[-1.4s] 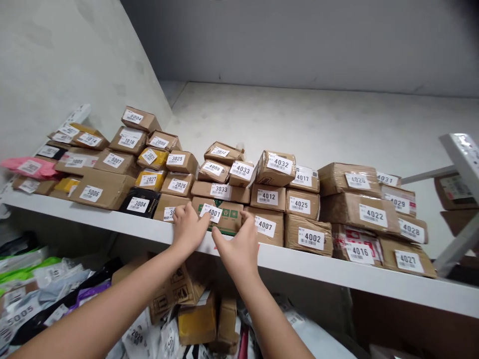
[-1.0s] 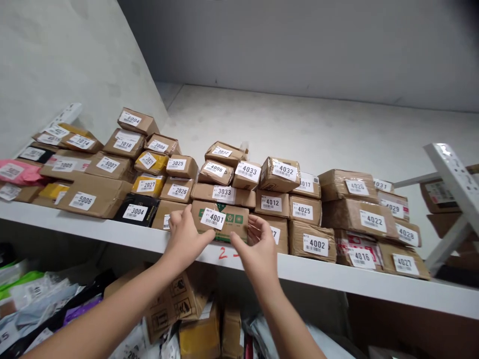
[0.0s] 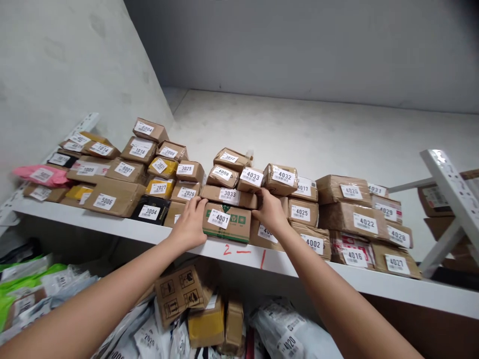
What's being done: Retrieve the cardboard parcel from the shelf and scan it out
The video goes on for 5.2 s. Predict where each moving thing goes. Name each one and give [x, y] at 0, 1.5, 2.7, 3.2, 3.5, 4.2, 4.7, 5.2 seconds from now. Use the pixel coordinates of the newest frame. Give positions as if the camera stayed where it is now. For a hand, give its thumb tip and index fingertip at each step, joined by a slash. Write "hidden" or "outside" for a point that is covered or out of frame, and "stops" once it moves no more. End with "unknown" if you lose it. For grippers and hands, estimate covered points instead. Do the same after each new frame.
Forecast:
brown and green cardboard parcel labeled 4001: [227, 222] hidden outside [278, 312] [269, 318] stops
flat cardboard box labeled 3033: [229, 196] [229, 197] [224, 198] [225, 196] [224, 200] [233, 216] [229, 228] [231, 231]
small cardboard box labeled 4033: [251, 178] [251, 178] [251, 178] [251, 178] [251, 178] [251, 178] [243, 210] [244, 213]
small cardboard box labeled 4008: [223, 177] [223, 177] [223, 177] [223, 177] [223, 177] [223, 177] [218, 206] hidden
small cardboard box labeled 3032: [233, 160] [233, 160] [233, 160] [233, 160] [233, 160] [233, 160] [233, 160] [238, 195]
right hand: [255, 209]/[254, 193] [251, 208]/[251, 195] [249, 208]/[252, 196] [247, 210]/[253, 199] [247, 212]/[250, 201] [259, 225]/[259, 213] [254, 240]/[246, 222] [246, 233]/[249, 214]

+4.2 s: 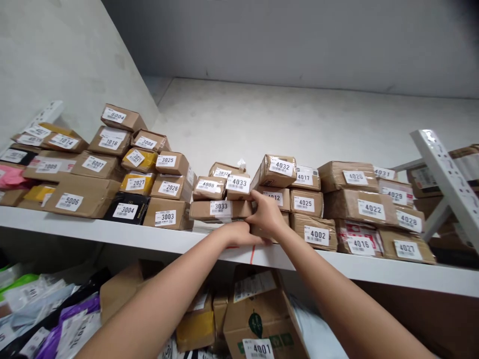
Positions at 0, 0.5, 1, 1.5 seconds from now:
flat cardboard box labeled 3033: [220, 209] [216, 223] stops
small cardboard box labeled 4033: [238, 186] [229, 203] [230, 206] [234, 207]
small cardboard box labeled 4008: [210, 187] [201, 199] hidden hidden
small cardboard box labeled 3032: [227, 173] [227, 173] [226, 187] [224, 186]
left hand: [268, 245]/[257, 235] [208, 201]/[202, 194] [241, 191]/[223, 176] [239, 193]/[218, 173]
right hand: [249, 217]/[248, 205] [243, 234]/[234, 216] [232, 227]/[237, 206] [235, 199]/[240, 196]

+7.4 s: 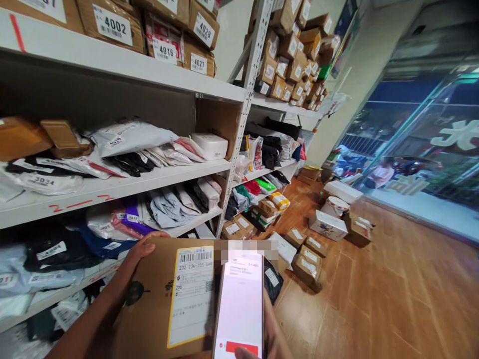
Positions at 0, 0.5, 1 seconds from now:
smartphone with lit screen: [240, 307] [239, 301] [237, 296]
right hand: [246, 351]/[252, 276] [241, 343]/[251, 273] [236, 335]/[250, 272]

